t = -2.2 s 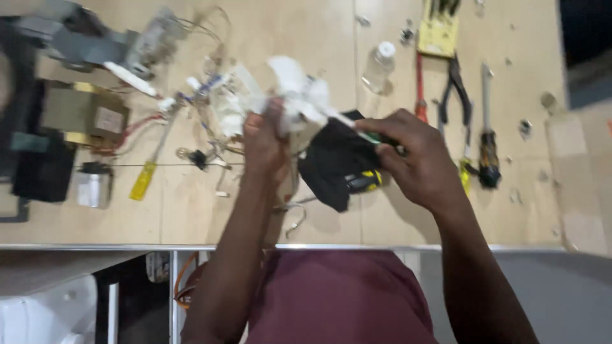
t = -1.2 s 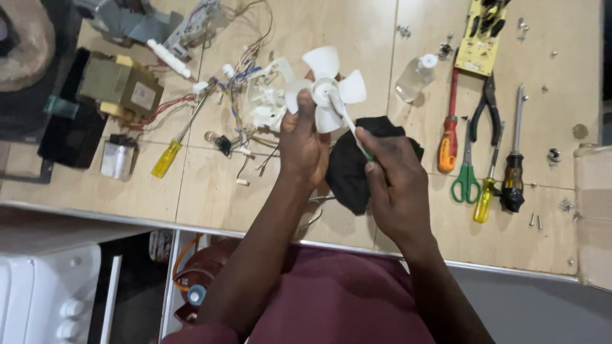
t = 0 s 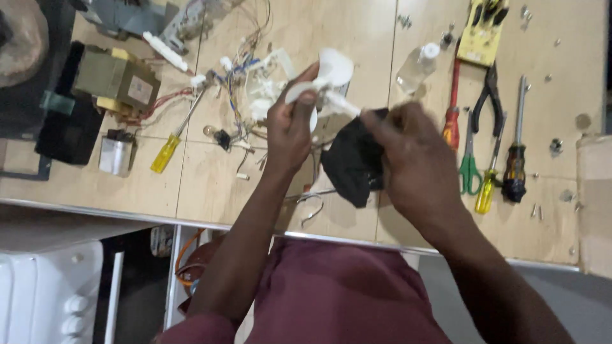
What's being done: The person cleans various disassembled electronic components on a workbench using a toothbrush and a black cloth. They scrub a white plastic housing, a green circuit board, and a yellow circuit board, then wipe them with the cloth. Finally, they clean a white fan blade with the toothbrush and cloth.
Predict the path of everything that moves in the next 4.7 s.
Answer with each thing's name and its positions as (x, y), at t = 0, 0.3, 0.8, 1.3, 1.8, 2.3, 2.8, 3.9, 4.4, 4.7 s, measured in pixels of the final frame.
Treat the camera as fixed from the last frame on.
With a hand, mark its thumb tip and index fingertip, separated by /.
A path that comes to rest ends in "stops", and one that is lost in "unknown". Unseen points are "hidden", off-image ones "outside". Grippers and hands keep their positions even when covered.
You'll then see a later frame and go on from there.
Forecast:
white plastic fan blade: (322, 84) (326, 88) (346, 128) (356, 115) (340, 121) (338, 119) (334, 110) (345, 128) (339, 125) (349, 140)
white and green toothbrush: (363, 116) (369, 113) (413, 106) (407, 138) (393, 136) (391, 136) (386, 138) (398, 136) (422, 112) (397, 131)
left hand: (308, 93)/(313, 67) (315, 92)/(319, 68) (330, 106)/(336, 90) (334, 159)/(355, 133) (325, 136)/(337, 106) (323, 132)/(337, 105) (322, 123)/(329, 112) (336, 124)/(350, 113) (327, 129)/(350, 131) (336, 131)/(362, 147)
right hand: (384, 147)/(362, 116) (380, 143)/(363, 114) (396, 135)/(402, 108) (372, 135)/(380, 133) (425, 156)/(401, 133) (422, 159)/(391, 132) (409, 165)/(388, 139) (424, 148)/(398, 124) (436, 132)/(413, 102) (376, 129)/(375, 116)

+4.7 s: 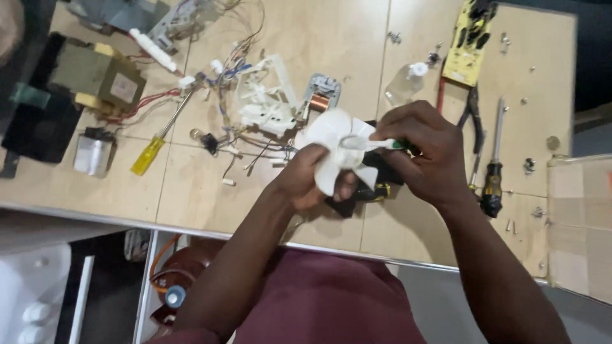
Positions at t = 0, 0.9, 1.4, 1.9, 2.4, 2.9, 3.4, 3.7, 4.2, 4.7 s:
white plastic fan blade: (342, 150) (333, 132) (336, 130) (342, 139) (340, 138) (326, 133) (329, 134) (330, 127) (328, 140) (320, 119)
white and green toothbrush: (392, 144) (375, 142) (382, 144) (380, 173) (388, 164) (392, 151) (377, 148) (374, 153) (375, 152) (371, 136)
left hand: (330, 140)/(355, 157) (314, 134)/(323, 117) (322, 134)/(326, 129) (328, 142)/(333, 117) (326, 145)/(326, 111) (305, 133)/(314, 116) (321, 138)/(329, 119) (315, 135)/(323, 123) (319, 136)/(330, 128) (322, 133)/(331, 128)
right hand: (371, 141)/(371, 129) (401, 170)/(373, 140) (412, 165)/(381, 142) (404, 187)/(377, 162) (397, 186)/(379, 154) (422, 169)/(399, 145) (390, 171)/(377, 152) (385, 173)/(370, 150) (396, 171)/(376, 149) (395, 160)/(374, 133)

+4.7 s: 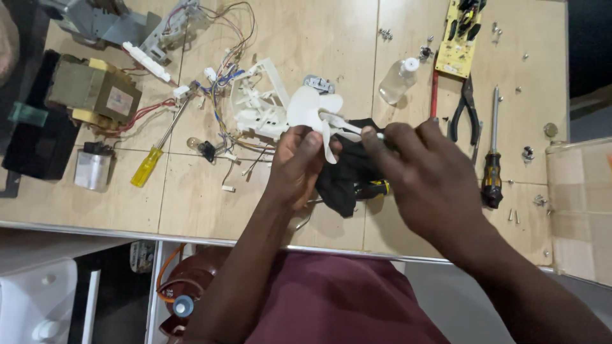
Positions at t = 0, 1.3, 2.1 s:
white plastic fan blade: (316, 118) (335, 128) (328, 123)
white and green toothbrush: (367, 133) (379, 156) (375, 139)
left hand: (318, 133)/(327, 127) (322, 139)/(331, 121) (320, 147)/(328, 129)
right hand: (393, 156)/(370, 130) (399, 175)/(377, 150) (402, 159)/(376, 137)

